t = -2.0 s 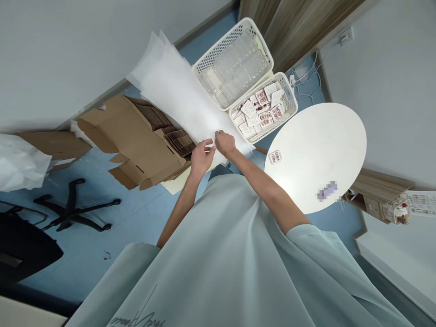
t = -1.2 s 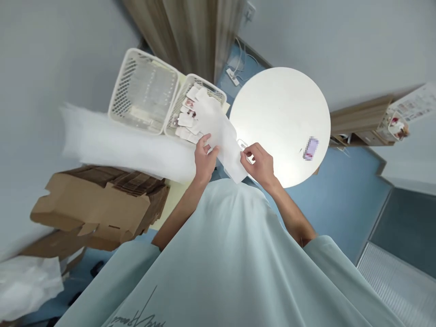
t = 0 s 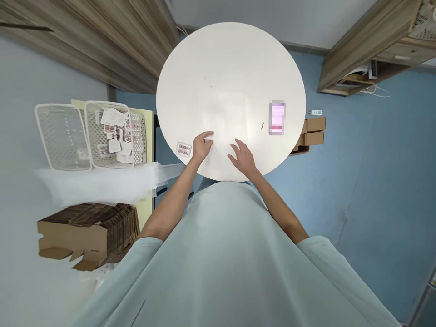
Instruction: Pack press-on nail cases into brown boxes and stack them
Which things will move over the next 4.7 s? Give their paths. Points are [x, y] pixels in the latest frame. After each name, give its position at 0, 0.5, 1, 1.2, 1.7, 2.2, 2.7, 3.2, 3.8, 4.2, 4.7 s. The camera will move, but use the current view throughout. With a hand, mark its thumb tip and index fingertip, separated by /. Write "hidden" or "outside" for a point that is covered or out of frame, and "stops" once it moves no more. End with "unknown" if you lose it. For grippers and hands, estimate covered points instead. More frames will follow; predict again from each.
white foam wrapping sheet: [225, 127] [221, 128] [220, 134] [220, 134] [220, 134] [229, 133] [221, 138] [212, 135] stops
small press-on nail case: [183, 149] [183, 149] [185, 150] [187, 151] [226, 150] [226, 152] [226, 153] hidden hidden hidden hidden
left hand: [212, 142]/[214, 133] [210, 147]/[213, 138] [184, 156]/[186, 147] [187, 157]/[188, 148] [222, 158]/[226, 145] [222, 160]/[226, 148] [223, 161]/[224, 147] [218, 153]/[220, 155] [216, 154]/[218, 154] [216, 154]/[217, 147] [230, 168]/[228, 152]
right hand: [230, 154]/[230, 145] [232, 159]/[232, 146] [234, 159]/[234, 146] [239, 158]/[241, 146] [248, 156]/[252, 156] [248, 157]/[250, 156] [233, 158]/[233, 153] [220, 159]/[218, 159] [231, 154]/[234, 154] [229, 153]/[231, 155] [228, 153]/[231, 156]

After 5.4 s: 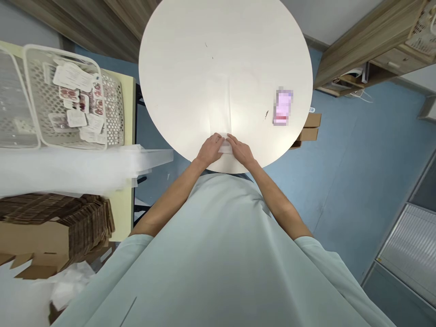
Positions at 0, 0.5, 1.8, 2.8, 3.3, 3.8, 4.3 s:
white foam wrapping sheet: [220, 116] [220, 115] [222, 129] [220, 125] [222, 137] [222, 140] [220, 134]
left hand: [220, 152]/[226, 141] [218, 136]/[215, 134] [226, 152]/[223, 141] [219, 134]/[213, 121] [224, 156]/[224, 142] [220, 148]/[220, 143] [219, 139]/[216, 138]
right hand: [235, 147]/[225, 140] [229, 132]/[228, 133] [226, 154]/[224, 144] [229, 133]/[229, 123] [230, 153]/[224, 143] [228, 147]/[226, 142] [227, 137]/[222, 129]

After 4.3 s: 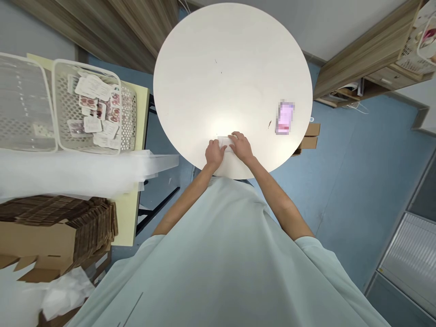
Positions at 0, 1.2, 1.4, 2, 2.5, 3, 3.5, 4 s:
white foam wrapping sheet: [225, 142] [182, 135] stops
brown cardboard mailer box: [37, 245] [37, 245] [37, 245] [37, 245] [37, 245] [38, 235] [40, 233] [35, 240]
left hand: [224, 146]/[221, 145] [178, 136]/[177, 135] [173, 141]/[175, 136] [161, 190]/[159, 180] [101, 228]/[96, 217] [78, 242]/[78, 237] [72, 242]/[85, 233] [31, 270]/[46, 254]
right hand: [232, 144]/[227, 137] [187, 140]/[191, 142] [188, 141]/[192, 143] [190, 176]/[192, 175] [156, 196]/[160, 192] [97, 229]/[101, 224] [88, 239]/[88, 237] [98, 239]/[102, 233]

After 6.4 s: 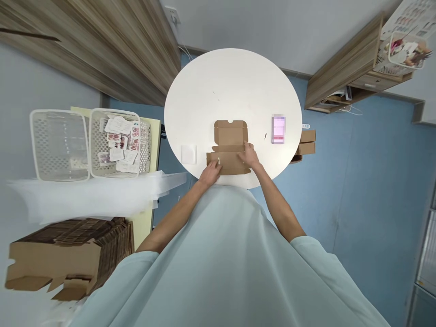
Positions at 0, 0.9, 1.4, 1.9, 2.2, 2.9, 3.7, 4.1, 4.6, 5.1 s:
right hand: [240, 153]/[243, 142] [235, 171]/[239, 150] [235, 171]/[238, 150] [234, 171]/[238, 150] [234, 173]/[238, 150] [244, 164]/[250, 152] [240, 163]/[241, 165] [244, 164]/[241, 166] [244, 163]/[245, 167] [248, 164]/[248, 169]

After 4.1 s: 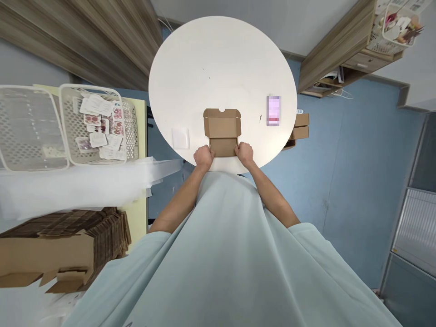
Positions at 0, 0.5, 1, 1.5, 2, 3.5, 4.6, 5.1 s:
white foam wrapping sheet: [181, 138] [181, 138] [182, 139] [191, 145] [220, 152] [222, 148] hidden hidden
brown cardboard mailer box: [223, 134] [222, 134] [222, 133] [223, 134] [222, 128] [224, 133] [227, 139] [227, 142]
left hand: [209, 152]/[210, 153] [203, 147]/[199, 148] [187, 143]/[171, 138] [188, 150]/[182, 145] [216, 152]/[217, 145] [213, 126]/[202, 115] [221, 148]/[211, 132] [213, 154]/[215, 147]
right hand: [239, 148]/[236, 151] [238, 146]/[240, 151] [243, 147]/[243, 152] [235, 143]/[234, 146] [229, 149]/[228, 147] [238, 128]/[244, 124] [238, 148]/[242, 134] [242, 153]/[239, 147]

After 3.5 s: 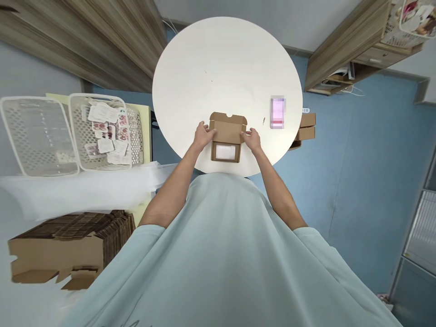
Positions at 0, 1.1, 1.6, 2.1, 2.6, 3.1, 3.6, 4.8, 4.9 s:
brown cardboard mailer box: [227, 137] [229, 144] [229, 146] [229, 149] [230, 147] [229, 147] [229, 150] [230, 157] [231, 158]
left hand: [216, 130]/[205, 119] [223, 152]/[214, 136] [215, 158]/[218, 151] [217, 160]/[219, 153] [215, 159]/[217, 151] [217, 154]/[215, 148] [216, 150]/[214, 145] [217, 161]/[215, 154] [219, 163]/[217, 158]
right hand: [242, 132]/[248, 127] [241, 153]/[245, 138] [245, 157]/[242, 151] [240, 162]/[238, 158] [244, 159]/[240, 156] [242, 152]/[240, 150] [243, 149]/[242, 142] [243, 157]/[242, 150] [244, 160]/[243, 153]

